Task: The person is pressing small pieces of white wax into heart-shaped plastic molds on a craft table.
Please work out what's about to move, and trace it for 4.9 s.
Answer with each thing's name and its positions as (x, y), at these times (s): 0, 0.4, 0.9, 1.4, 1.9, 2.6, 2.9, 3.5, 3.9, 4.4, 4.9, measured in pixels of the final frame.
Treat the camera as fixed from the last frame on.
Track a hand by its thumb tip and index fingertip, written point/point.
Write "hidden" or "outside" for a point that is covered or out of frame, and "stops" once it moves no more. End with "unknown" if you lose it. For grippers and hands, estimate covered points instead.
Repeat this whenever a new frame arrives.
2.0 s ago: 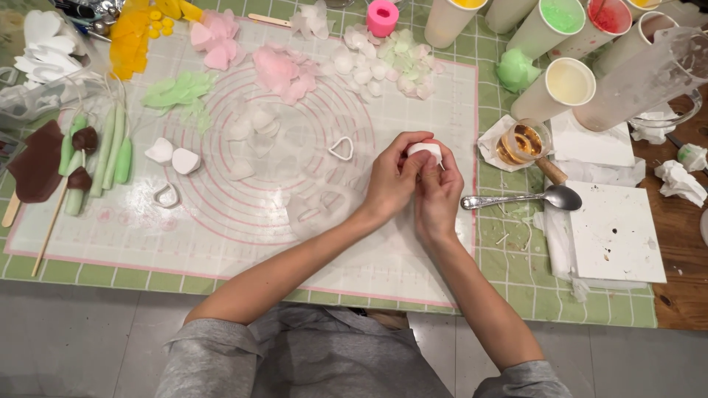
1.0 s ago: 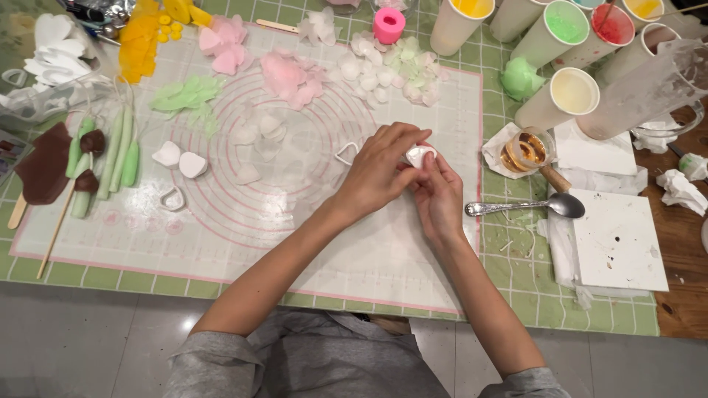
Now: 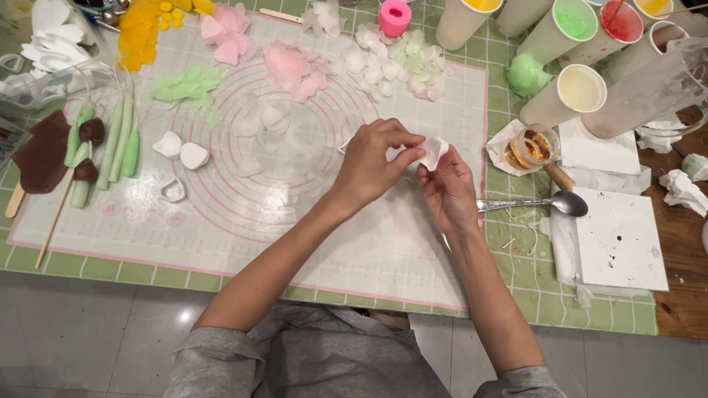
white petal-shaped outline cutter: (345, 146) (345, 146) (352, 147) (330, 213) (336, 224) (342, 230) (342, 225) (338, 227) (339, 228) (335, 235) (342, 234)
white concave petal mold half: (435, 153) (452, 143) (455, 164) (438, 210) (385, 227) hidden hidden (373, 231) (385, 234) (381, 237) (368, 241)
white convex petal mold half: (391, 152) (378, 166) stops
thin translucent white wax petal: (428, 153) (355, 113) hidden hidden hidden hidden hidden hidden hidden hidden hidden
left hand: (422, 152)/(423, 140) (356, 115)/(353, 108) (350, 159)/(365, 133) (349, 224)/(335, 209) (338, 226)/(332, 208) (339, 238)/(338, 218) (340, 232)/(338, 215) (341, 241)/(337, 213) (348, 246)/(342, 216) (337, 251)/(341, 222) (320, 245)/(348, 227)
right hand: (447, 154)/(433, 146) (471, 142)/(450, 126) (465, 141)/(454, 149) (405, 212)/(406, 201) (355, 241)/(352, 211) (345, 244)/(348, 228) (342, 242)/(348, 226) (347, 248)/(344, 218) (359, 254)/(350, 216) (357, 256)/(351, 219) (343, 245)/(354, 239)

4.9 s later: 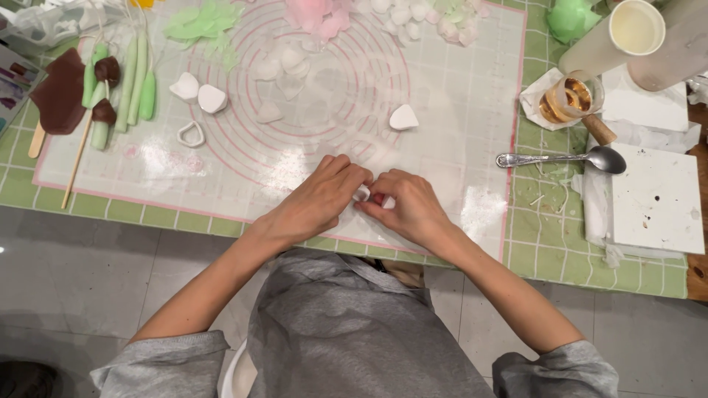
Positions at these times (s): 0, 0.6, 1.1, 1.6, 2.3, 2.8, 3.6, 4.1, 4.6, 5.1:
white petal-shaped outline cutter: (362, 193) (361, 190) (355, 168) (381, 182) (377, 169) (383, 163) (355, 150) (337, 141) stops
white concave petal mold half: (388, 202) (393, 207) (404, 192) (432, 192) (435, 177) (428, 172) (416, 165) (410, 157) (410, 162) (433, 162)
thin translucent white wax petal: hidden hidden (354, 166) (382, 178) (377, 166) (390, 160) (389, 133) (408, 156) (410, 161) (433, 161)
left hand: (338, 204)/(369, 185) (356, 194)/(355, 184) (350, 167)/(356, 146) (390, 177)/(393, 170) (382, 165)/(381, 154) (377, 158)/(386, 145) (381, 128)/(382, 131) (409, 147)/(404, 147) (408, 156)/(404, 149) (403, 136)/(411, 107)
right hand: (362, 206)/(373, 199) (367, 202)/(369, 191) (370, 194)/(374, 153) (395, 184)/(396, 168) (400, 172)/(398, 157) (404, 162)/(396, 166) (446, 131)/(403, 137) (431, 144)/(402, 145) (428, 152)/(397, 139) (455, 155)/(424, 147)

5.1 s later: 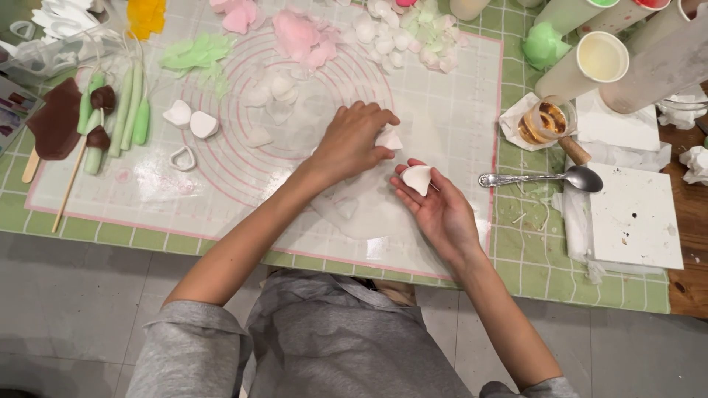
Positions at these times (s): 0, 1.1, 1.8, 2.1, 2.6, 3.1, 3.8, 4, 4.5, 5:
white concave petal mold half: (417, 178) (420, 174) (418, 163) (414, 167) (422, 157) (424, 158) (414, 154) (416, 153) (424, 156) (422, 168)
white convex petal mold half: (389, 138) (414, 173) (418, 160) (414, 165) (421, 155) (421, 156) (410, 153) (407, 153) (368, 150) (364, 150)
thin translucent white wax petal: (417, 177) hidden hidden hidden hidden hidden hidden hidden (424, 156) (416, 168)
left hand: (388, 153)/(394, 127) (401, 184)/(441, 150) (403, 153)/(422, 145) (396, 150)/(421, 148) (423, 153)/(420, 127) (426, 168)/(423, 147) (410, 176)/(417, 137) (411, 173)/(412, 137) (381, 170)/(382, 141) (409, 172)/(416, 150)
right hand: (436, 171)/(409, 164) (427, 169)/(413, 164) (411, 160)/(408, 149) (403, 167)/(407, 152) (426, 164)/(417, 145) (431, 158)/(419, 141) (435, 150)/(412, 142) (429, 153)/(409, 141) (441, 159)/(419, 143) (432, 169)/(413, 161)

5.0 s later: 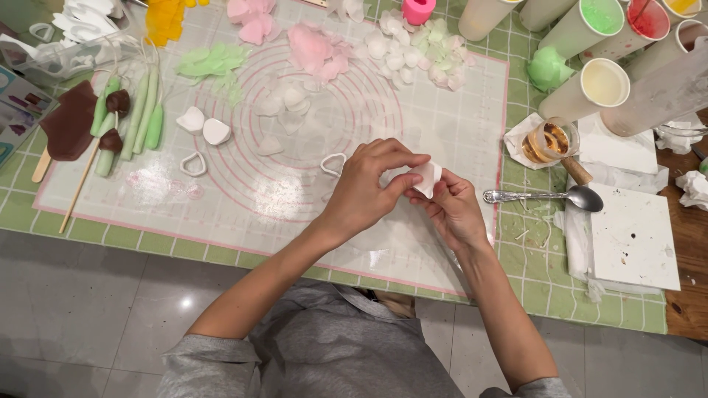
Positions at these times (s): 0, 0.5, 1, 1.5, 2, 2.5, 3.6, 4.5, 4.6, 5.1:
white petal-shaped outline cutter: (333, 165) (333, 165) (334, 154) (335, 144) (377, 190) (374, 190) (375, 196) (370, 195) stops
white concave petal mold half: (428, 177) (425, 176) (424, 171) (455, 181) (445, 192) (412, 196) (403, 202) (415, 203) (413, 207) (409, 208)
thin translucent white wax petal: (424, 177) (418, 177) (378, 139) hidden hidden hidden hidden hidden hidden hidden
left hand: (419, 180)/(426, 159) (424, 193)/(413, 171) (373, 144)/(371, 142) (340, 154)/(336, 135) (386, 209)/(396, 160) (368, 203)/(381, 172) (364, 202)/(366, 196) (375, 212)/(374, 182) (376, 209)/(374, 184) (375, 212)/(376, 189)
right hand: (439, 178)/(419, 170) (433, 178)/(419, 170) (439, 173)/(420, 163) (469, 164)/(448, 159) (414, 190)/(415, 179) (384, 207)/(386, 181) (375, 212)/(379, 194) (385, 226)/(384, 181) (382, 228)/(383, 184) (380, 229)/(379, 186)

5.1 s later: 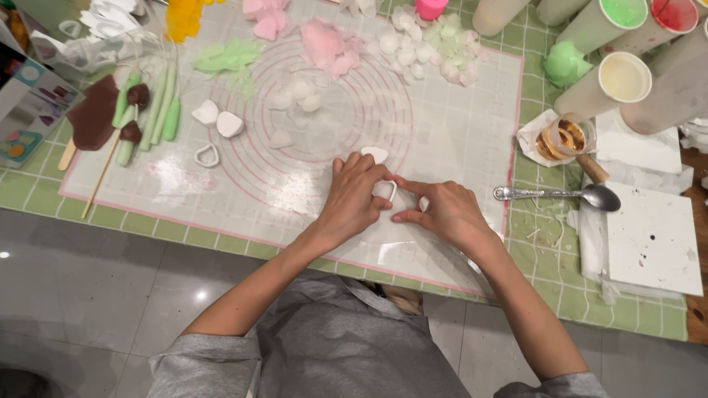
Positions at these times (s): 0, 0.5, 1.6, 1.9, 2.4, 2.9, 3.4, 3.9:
white petal-shaped outline cutter: (384, 190) (390, 199) (400, 179) (402, 186) (398, 191) (392, 184) hidden hidden
white concave petal mold half: (424, 203) (419, 206) (440, 204) (445, 205) (443, 210) (440, 196) (439, 195) (419, 183)
thin translucent white wax petal: hidden hidden (400, 179) (403, 186) (399, 191) (399, 184) (419, 169) (402, 162)
left hand: (389, 206)/(390, 183) (378, 205)/(401, 187) (400, 180)/(403, 169) (406, 186)/(409, 180) (403, 191)/(404, 186) (392, 178)/(402, 170) (347, 167)/(363, 145) (393, 165)/(390, 163)
right hand: (394, 224)/(394, 181) (390, 219)/(396, 199) (410, 195)/(413, 168) (411, 198)/(412, 176) (408, 204)/(409, 184) (410, 188)/(405, 182) (429, 171)/(418, 173) (445, 159)/(410, 160)

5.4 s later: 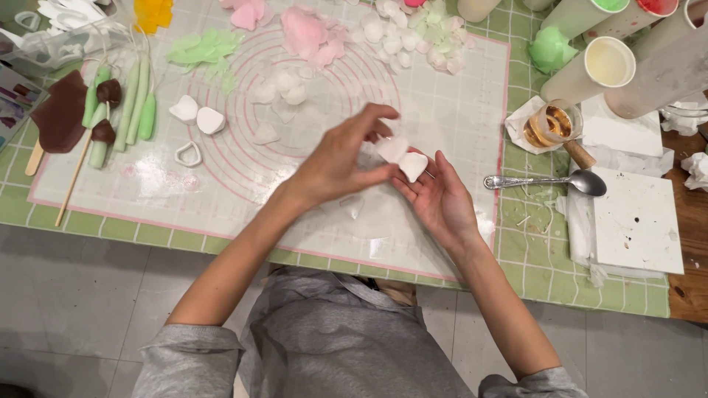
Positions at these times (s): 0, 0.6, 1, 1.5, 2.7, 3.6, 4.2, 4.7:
white petal-shaped outline cutter: hidden (322, 164) (322, 164) (322, 164) hidden hidden (330, 166) (416, 153)
white concave petal mold half: (414, 166) (418, 165) (414, 168) (412, 174) (422, 159) (427, 166) (482, 177) (461, 169)
white convex petal mold half: (391, 148) (415, 163) (413, 166) (412, 172) (373, 158) (371, 165) (371, 165) hidden
thin translucent white wax petal: (414, 165) hidden hidden hidden (422, 159) (378, 117) hidden hidden
left hand: (395, 170)/(394, 116) (417, 182)/(416, 135) (403, 161)/(415, 150) (392, 161)/(412, 157) (385, 175)/(374, 144) (360, 122)/(365, 110) (331, 177)/(337, 152) (411, 165)/(435, 130)
right hand: (443, 153)/(408, 151) (426, 161)/(409, 149) (412, 167)/(409, 156) (401, 175)/(405, 159) (440, 157)/(415, 143) (449, 162)/(420, 156) (493, 154)/(481, 167) (429, 171)/(434, 148)

